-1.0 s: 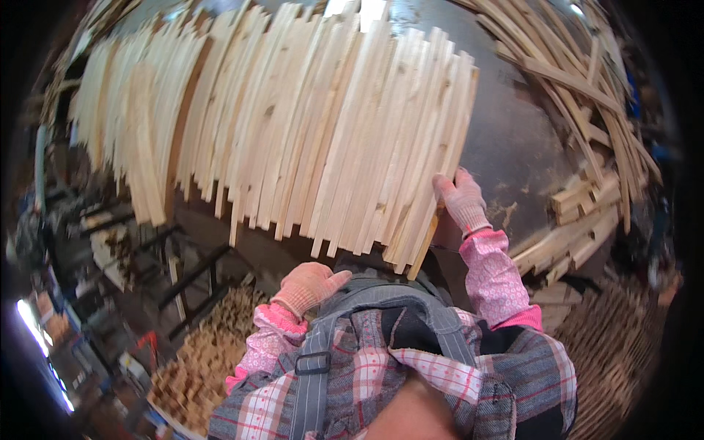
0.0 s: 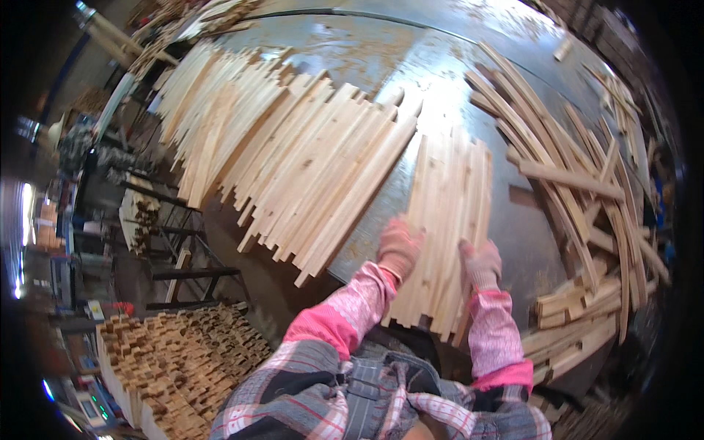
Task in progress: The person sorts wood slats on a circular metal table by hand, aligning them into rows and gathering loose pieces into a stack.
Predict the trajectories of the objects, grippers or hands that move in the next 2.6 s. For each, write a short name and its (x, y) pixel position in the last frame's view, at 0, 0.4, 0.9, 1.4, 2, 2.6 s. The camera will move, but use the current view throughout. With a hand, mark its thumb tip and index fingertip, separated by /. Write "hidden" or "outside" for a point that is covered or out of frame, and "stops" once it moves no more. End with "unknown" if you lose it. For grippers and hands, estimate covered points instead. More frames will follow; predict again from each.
bundle of pale wood slats: (445, 231) (396, 189) (298, 152) (278, 117) stops
short wooden slat: (571, 179) (571, 179) (571, 179) (571, 179) (487, 166) (459, 172)
long wooden slat: (536, 152) (536, 152) (536, 152) (536, 152) (536, 152) (530, 177)
left hand: (421, 232)/(407, 220) (364, 183)/(357, 164) (259, 145)/(258, 146) (320, 124)/(327, 110) (474, 194)/(466, 182) (435, 197)/(430, 189)
right hand: (464, 245)/(478, 245) (412, 226)/(430, 226) (291, 186)/(303, 180) (456, 156)/(473, 170) (488, 228)/(502, 217) (565, 227)/(540, 236)

